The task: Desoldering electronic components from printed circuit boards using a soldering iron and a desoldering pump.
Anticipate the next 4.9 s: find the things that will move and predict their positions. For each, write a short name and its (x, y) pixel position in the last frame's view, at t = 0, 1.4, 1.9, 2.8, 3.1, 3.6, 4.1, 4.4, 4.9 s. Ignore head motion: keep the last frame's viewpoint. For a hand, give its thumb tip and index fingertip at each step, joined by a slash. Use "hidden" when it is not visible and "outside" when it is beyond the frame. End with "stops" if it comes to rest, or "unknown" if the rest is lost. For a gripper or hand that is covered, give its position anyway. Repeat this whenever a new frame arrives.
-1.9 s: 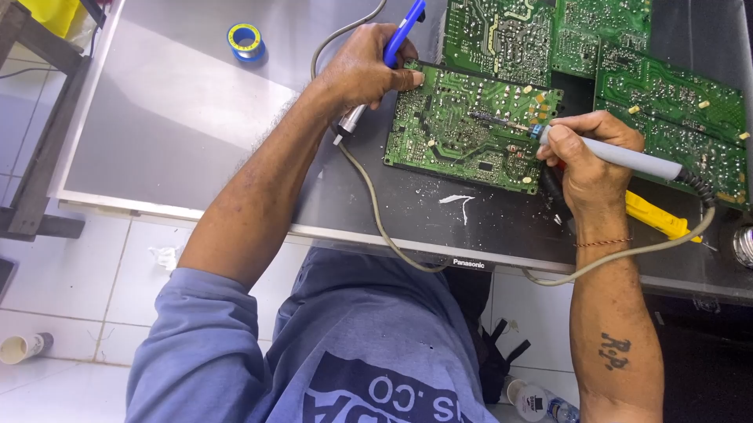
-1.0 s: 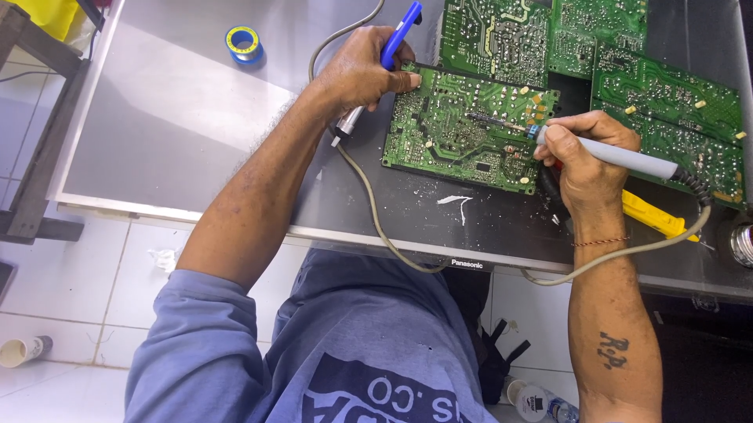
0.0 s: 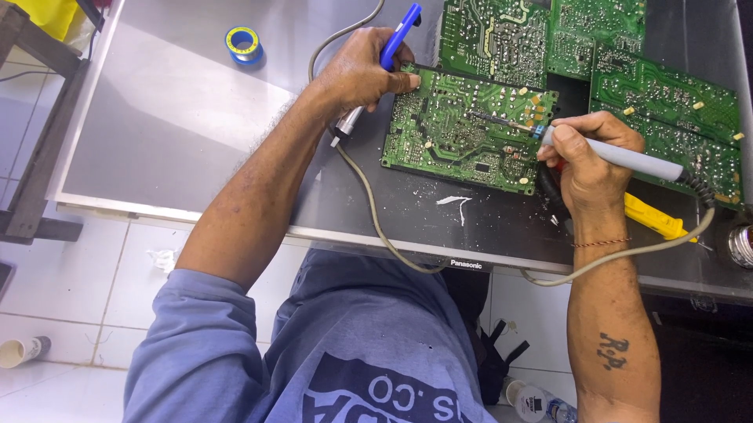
grey-handled soldering iron: (595, 148) (617, 141) (615, 142) (616, 142) (614, 142) (617, 141) stops
right hand: (556, 126)/(555, 127) (579, 113)/(578, 123) (578, 114)/(577, 123) (578, 114)/(578, 124) (578, 113)/(578, 123) (578, 114)/(576, 126) (578, 114)/(576, 124) (579, 114)/(577, 124) (581, 110)/(581, 129)

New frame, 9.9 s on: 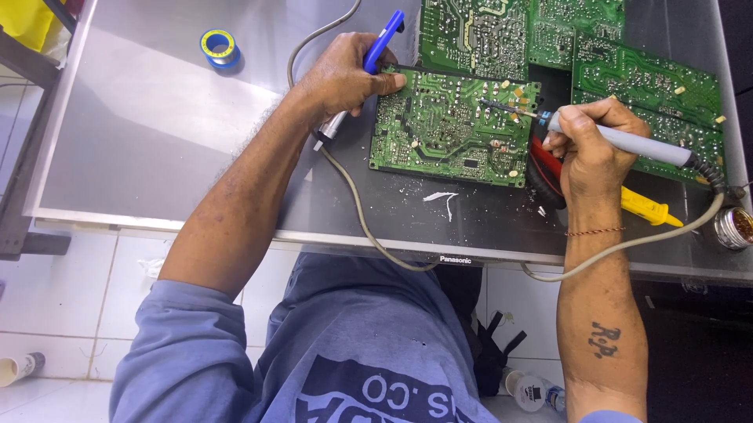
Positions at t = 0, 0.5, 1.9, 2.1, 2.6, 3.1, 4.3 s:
grey-handled soldering iron: (606, 135) (605, 135) (605, 135) (608, 135) (637, 139) (625, 193) hidden
right hand: (563, 110)/(565, 121) (564, 110)/(564, 121) (564, 109)/(564, 120) (566, 111)/(568, 120) (603, 112)/(604, 110) (594, 176)/(598, 161) unknown

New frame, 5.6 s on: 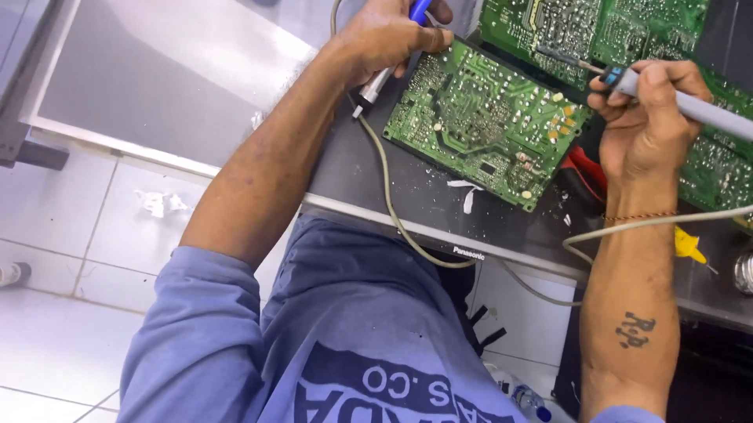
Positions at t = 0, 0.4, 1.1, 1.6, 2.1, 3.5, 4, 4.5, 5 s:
grey-handled soldering iron: (676, 101) (655, 110) (684, 113) (685, 111) (665, 110) (652, 110) stops
right hand: (649, 65)/(639, 74) (630, 81)/(621, 92) (657, 98)/(668, 112) (656, 85)/(657, 102) (633, 85)/(636, 102) (610, 86)/(611, 98) stops

